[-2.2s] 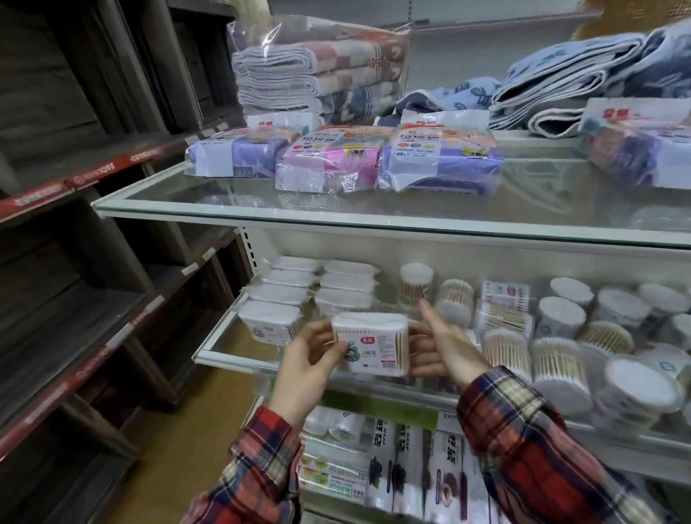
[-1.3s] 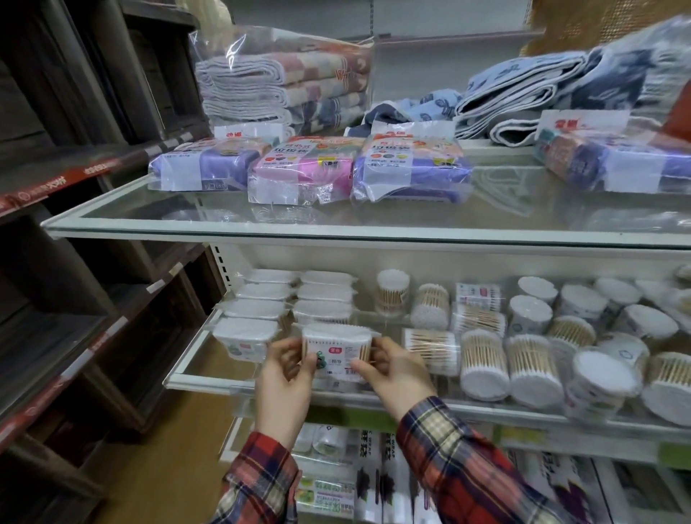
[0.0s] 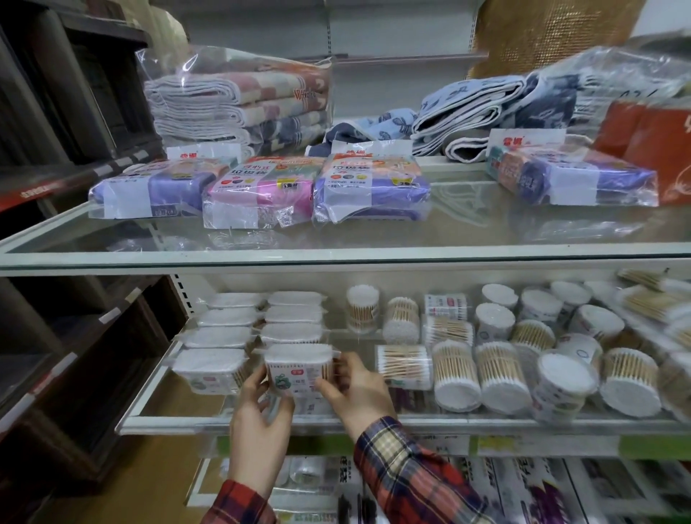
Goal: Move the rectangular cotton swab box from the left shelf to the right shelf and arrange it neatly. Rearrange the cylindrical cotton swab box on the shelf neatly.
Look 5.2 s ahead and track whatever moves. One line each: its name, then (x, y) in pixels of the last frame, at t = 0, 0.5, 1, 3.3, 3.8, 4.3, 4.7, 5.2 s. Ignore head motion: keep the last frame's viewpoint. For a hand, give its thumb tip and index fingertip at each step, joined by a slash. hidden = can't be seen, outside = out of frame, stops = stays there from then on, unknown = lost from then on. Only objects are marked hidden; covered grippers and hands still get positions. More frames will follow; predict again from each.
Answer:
cylindrical cotton swab box: (363, 308) (363, 308) (363, 308) (381, 298) (398, 289) (419, 316) (420, 323) (413, 321)
left hand: (292, 395)/(268, 361) (292, 398)/(265, 362) (291, 399)/(263, 363) (383, 304)/(376, 296) (388, 283)/(373, 279) (406, 336)/(382, 297) (413, 366)/(382, 319) (416, 346)/(383, 321)
right hand: (312, 378)/(329, 362) (308, 376)/(325, 359) (307, 374)/(324, 359) (433, 308)/(436, 306) (429, 294)/(431, 296) (429, 282)/(420, 303) (423, 293)/(412, 305) (408, 289)/(401, 293)

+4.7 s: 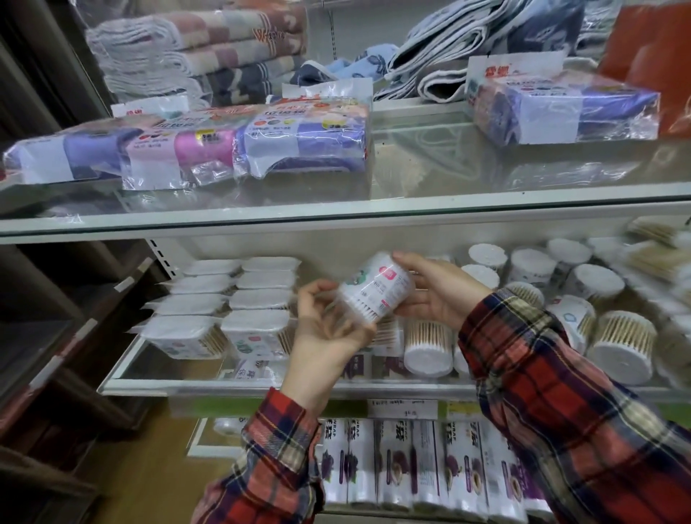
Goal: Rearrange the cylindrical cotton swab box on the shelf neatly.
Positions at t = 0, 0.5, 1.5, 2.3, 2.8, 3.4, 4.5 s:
cylindrical cotton swab box: (375, 288) (365, 287) (339, 261) (338, 271) (340, 268) hidden (333, 270)
cylindrical cotton swab box: (383, 336) (383, 336) (383, 336) (383, 336) (383, 336) (383, 336) (369, 301)
left hand: (373, 333)/(341, 284) (374, 313)/(341, 286) (323, 269)/(331, 268) (322, 217)/(348, 255) (330, 219)/(345, 255) (358, 224)/(362, 232) (325, 304)/(333, 286)
right hand: (387, 255)/(378, 269) (366, 252)/(366, 256) (337, 269)/(355, 245) (339, 287)/(354, 263) (346, 282)/(352, 248) (364, 299)/(365, 280) (379, 315)/(378, 274)

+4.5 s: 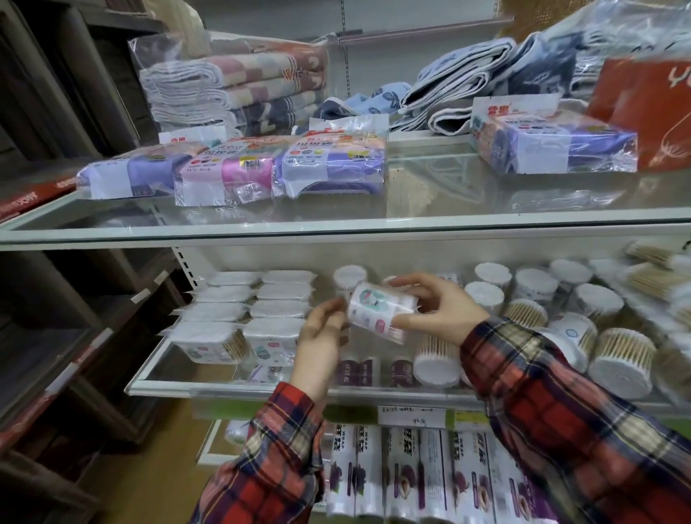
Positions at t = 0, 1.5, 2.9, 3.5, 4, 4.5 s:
cylindrical cotton swab box: (381, 311) (381, 315) (363, 316) (352, 315) (348, 309) (352, 307)
left hand: (341, 313)/(348, 296) (348, 313)/(382, 333) (383, 340)/(354, 307) (372, 332)/(331, 307) (363, 331)/(330, 302) (396, 354)/(340, 308)
right hand: (391, 324)/(390, 286) (382, 294)/(379, 262) (370, 326)/(375, 290) (360, 326)/(369, 296) (351, 321)/(363, 285) (399, 300)/(402, 284)

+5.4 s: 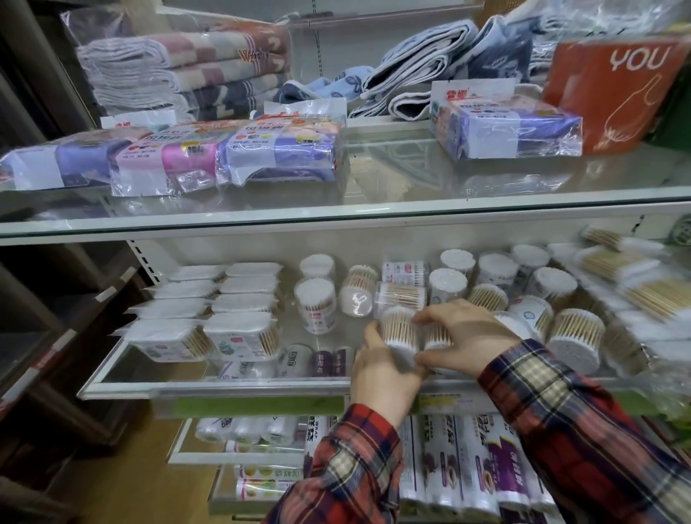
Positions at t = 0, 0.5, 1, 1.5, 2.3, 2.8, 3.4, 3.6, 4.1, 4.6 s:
cylindrical cotton swab box: (399, 336) (377, 321) (370, 307) (365, 308) (355, 306) (359, 312) (350, 310) (343, 315) (313, 329) (296, 336)
left hand: (428, 362)/(386, 323) (401, 337)/(359, 293) (388, 327)/(350, 279) (369, 317)/(349, 296) (349, 309)/(357, 310) (344, 311)/(381, 340) (335, 314)/(379, 332) (330, 321)/(378, 335) (301, 355)/(315, 329) (303, 365)/(312, 334)
right hand: (411, 356)/(408, 314) (407, 343)/(395, 293) (380, 347)/(387, 293) (383, 345)/(382, 287) (393, 341)/(386, 284) (388, 297)/(376, 280) (379, 320)/(370, 276) (365, 329)/(362, 282) (334, 346)/(343, 299) (321, 359)/(330, 308)

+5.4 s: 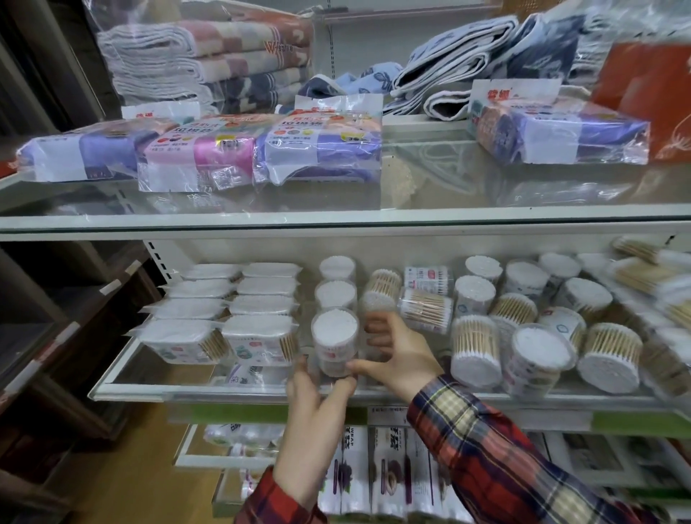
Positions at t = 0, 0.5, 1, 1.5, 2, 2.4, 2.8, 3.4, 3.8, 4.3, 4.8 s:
cylindrical cotton swab box: (475, 351) (485, 351) (472, 340) (440, 330) (425, 326) (425, 325) (437, 328) (434, 338) (441, 340) (439, 330) (403, 305)
left hand: (356, 375)/(312, 346) (488, 393)/(461, 335) (482, 377)/(446, 318) (457, 361)/(429, 307) (438, 349)/(409, 299) (413, 336)/(406, 309) (402, 306)/(399, 299) (400, 315)/(394, 298) (403, 343)/(389, 332) (421, 360)/(406, 335) (406, 335)/(374, 289)
right hand: (344, 365)/(363, 316) (482, 372)/(471, 312) (471, 345)/(474, 308) (441, 322)/(449, 309) (447, 302)/(433, 311) (447, 348)/(434, 317) (460, 347)/(430, 320) (465, 329)/(435, 326) (454, 366)/(440, 323) (446, 341)/(446, 301) (418, 323)/(418, 271)

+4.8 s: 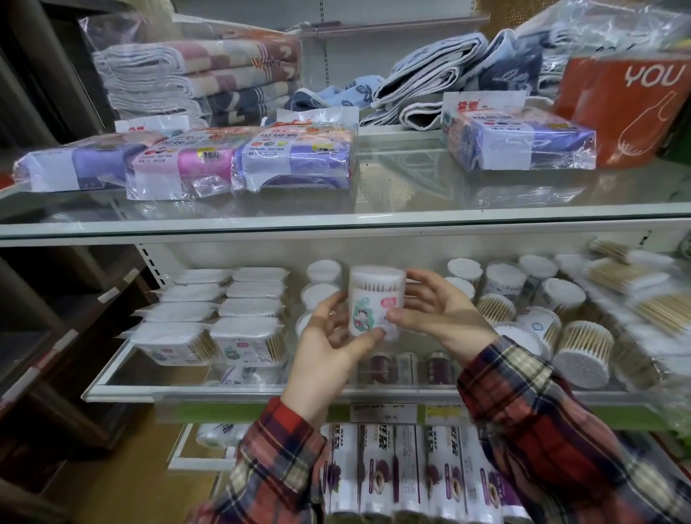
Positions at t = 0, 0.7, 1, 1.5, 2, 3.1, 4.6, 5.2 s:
cylindrical cotton swab box: (376, 304) (323, 257) stops
cylindrical cotton swab box: (365, 293) (365, 293) (365, 293) (365, 293) (359, 290) (416, 319) (423, 331) (408, 313)
left hand: (380, 332)/(351, 289) (318, 269)/(319, 259) (306, 267)/(313, 257) (299, 252)/(305, 256) (307, 263)/(305, 245) (421, 334)/(396, 300) (397, 318)/(390, 311) (409, 333)/(379, 308)
right hand: (390, 320)/(394, 272) (331, 263)/(337, 245) (330, 262)/(336, 250) (352, 279)/(359, 247) (360, 306)/(367, 257) (406, 372)/(403, 281) (418, 345)/(401, 298) (434, 297)/(425, 297)

